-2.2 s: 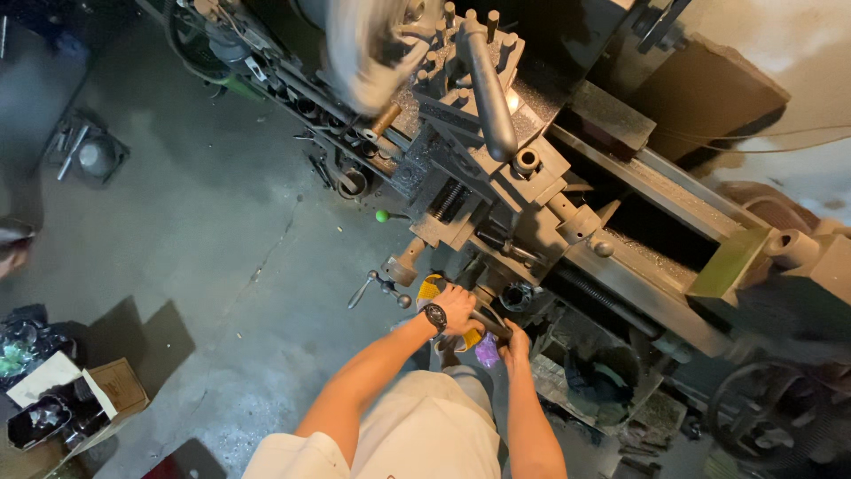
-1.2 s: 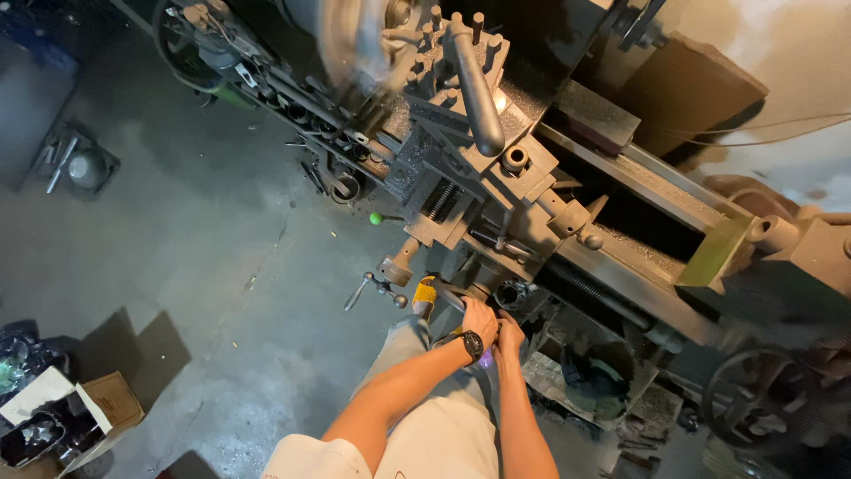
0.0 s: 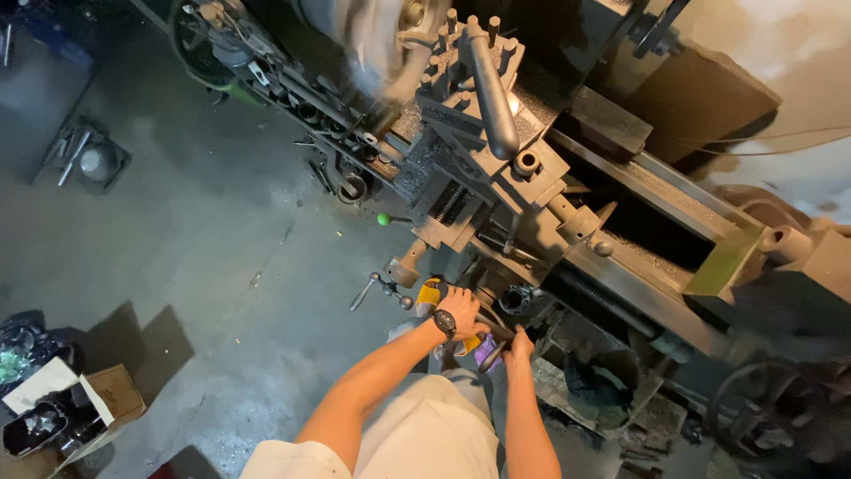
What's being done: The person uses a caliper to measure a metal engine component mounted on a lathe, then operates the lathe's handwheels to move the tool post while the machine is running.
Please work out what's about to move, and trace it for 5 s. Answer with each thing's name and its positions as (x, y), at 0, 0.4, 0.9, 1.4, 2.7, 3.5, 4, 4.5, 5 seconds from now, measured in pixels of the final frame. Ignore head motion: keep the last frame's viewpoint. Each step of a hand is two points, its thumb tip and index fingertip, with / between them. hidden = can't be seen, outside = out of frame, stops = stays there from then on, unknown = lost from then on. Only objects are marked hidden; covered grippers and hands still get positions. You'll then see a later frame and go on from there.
left hand: (490, 333)/(471, 306) (499, 340)/(479, 306) (477, 327)/(463, 305) (488, 332)/(469, 313) (473, 320)/(453, 303) (494, 338)/(475, 314) (497, 347)/(489, 318) (479, 324)/(469, 299) (490, 337)/(474, 302)
right hand: (515, 317)/(515, 329) (496, 318)/(502, 326) (500, 325)/(507, 329) (497, 318)/(505, 326) (504, 320)/(507, 320) (511, 318)/(508, 325) (502, 328)/(507, 317) (507, 331)/(511, 327) (519, 325)/(517, 331)

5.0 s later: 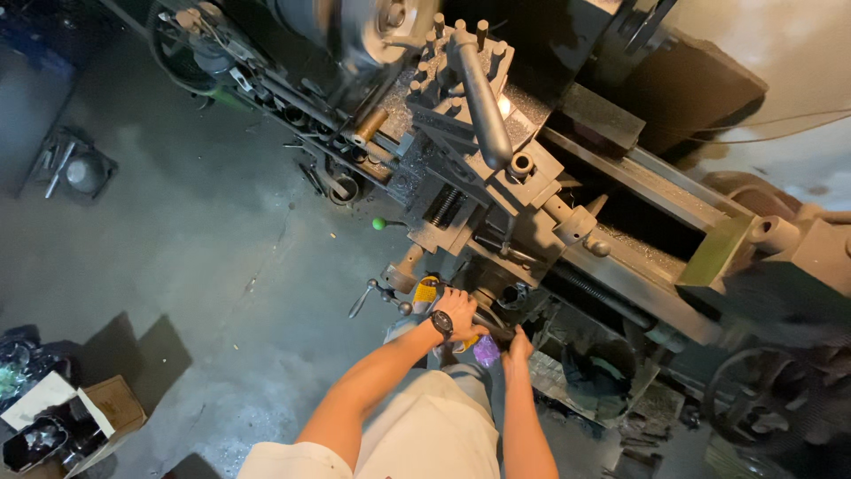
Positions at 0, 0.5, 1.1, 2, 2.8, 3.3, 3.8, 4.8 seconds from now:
left hand: (488, 336)/(470, 301) (499, 335)/(477, 307) (487, 338)/(486, 316) (418, 315)/(387, 259) (485, 326)/(467, 333) (484, 308)/(448, 308) (471, 302)/(462, 306) (497, 313)/(474, 317)
right hand: (517, 320)/(514, 326) (496, 312)/(500, 319) (502, 324)/(509, 319) (504, 309)/(500, 311) (489, 330)/(498, 327) (474, 323)/(486, 332) (475, 325)/(485, 316) (477, 325)/(489, 337)

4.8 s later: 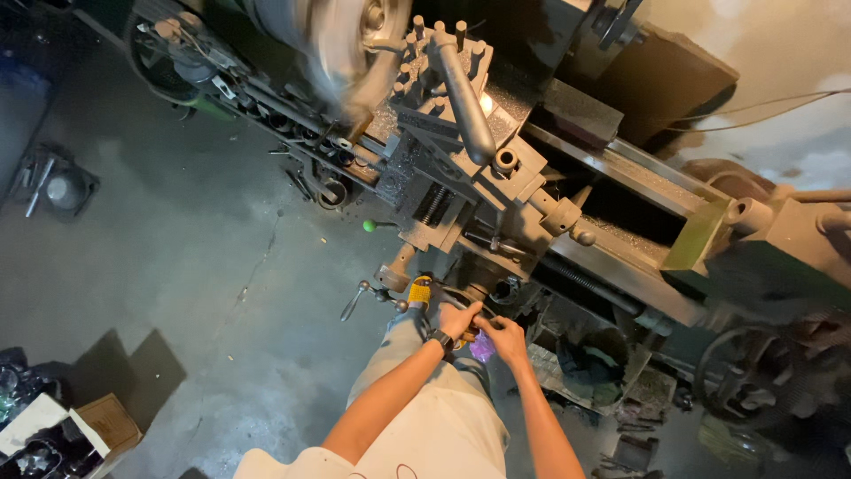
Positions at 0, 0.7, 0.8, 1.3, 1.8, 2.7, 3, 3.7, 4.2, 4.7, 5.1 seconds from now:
left hand: (490, 307)/(468, 313) (460, 297)/(451, 301) (457, 296)/(449, 297) (455, 286)/(444, 289) (482, 305)/(456, 309) (463, 301)/(454, 305) (457, 298)/(449, 301) (482, 306)/(461, 311) (468, 303)/(456, 309) (458, 296)/(449, 299) (455, 285)/(440, 296)

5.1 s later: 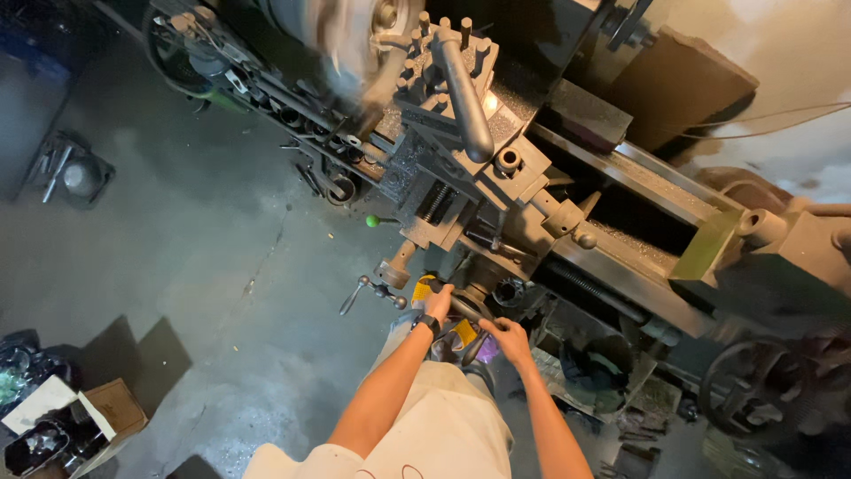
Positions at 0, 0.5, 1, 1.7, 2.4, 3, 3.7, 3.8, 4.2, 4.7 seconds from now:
left hand: (457, 284)/(441, 294) (475, 302)/(436, 308) (462, 303)/(455, 311) (450, 294)/(442, 296) (466, 301)/(427, 286) (461, 291)/(433, 280) (462, 289)/(429, 280) (468, 293)/(433, 279) stops
right hand: (475, 320)/(486, 326) (470, 318)/(483, 329) (457, 312)/(475, 322) (479, 328)/(484, 328) (469, 323)/(479, 330) (482, 322)/(488, 312) (479, 323)/(488, 325) (479, 324)/(488, 325) (479, 321)/(490, 328) (477, 316)/(488, 328)

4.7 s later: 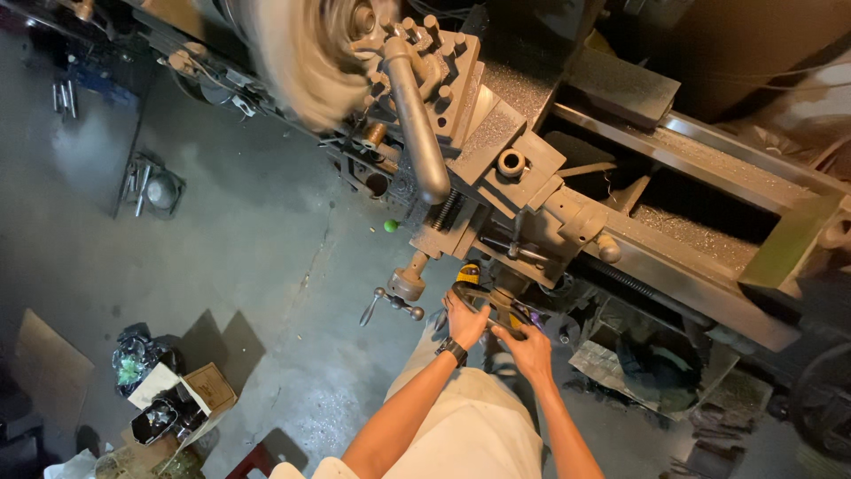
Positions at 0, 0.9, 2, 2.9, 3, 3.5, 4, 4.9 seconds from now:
left hand: (487, 307)/(448, 291) (482, 303)/(456, 289) (481, 301)/(453, 287) (475, 300)/(452, 286) stops

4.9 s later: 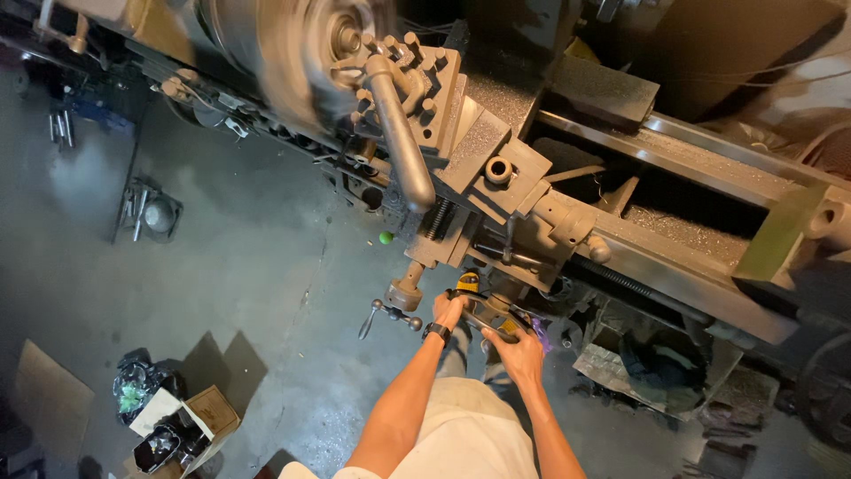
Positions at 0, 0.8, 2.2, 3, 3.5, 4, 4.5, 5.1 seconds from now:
left hand: (468, 307)/(451, 296) (466, 307)/(460, 301) (415, 333)/(383, 297) (479, 343)/(475, 315) (488, 346)/(474, 321) (496, 349)/(479, 319) (505, 350)/(485, 323) (518, 352)/(495, 318)
right hand: (482, 334)/(504, 347) (479, 335)/(504, 347) (526, 321)/(530, 326) (529, 321)/(532, 324) (529, 323)/(533, 328) (530, 324)/(536, 330) (523, 324)/(523, 334) (517, 330)/(519, 335)

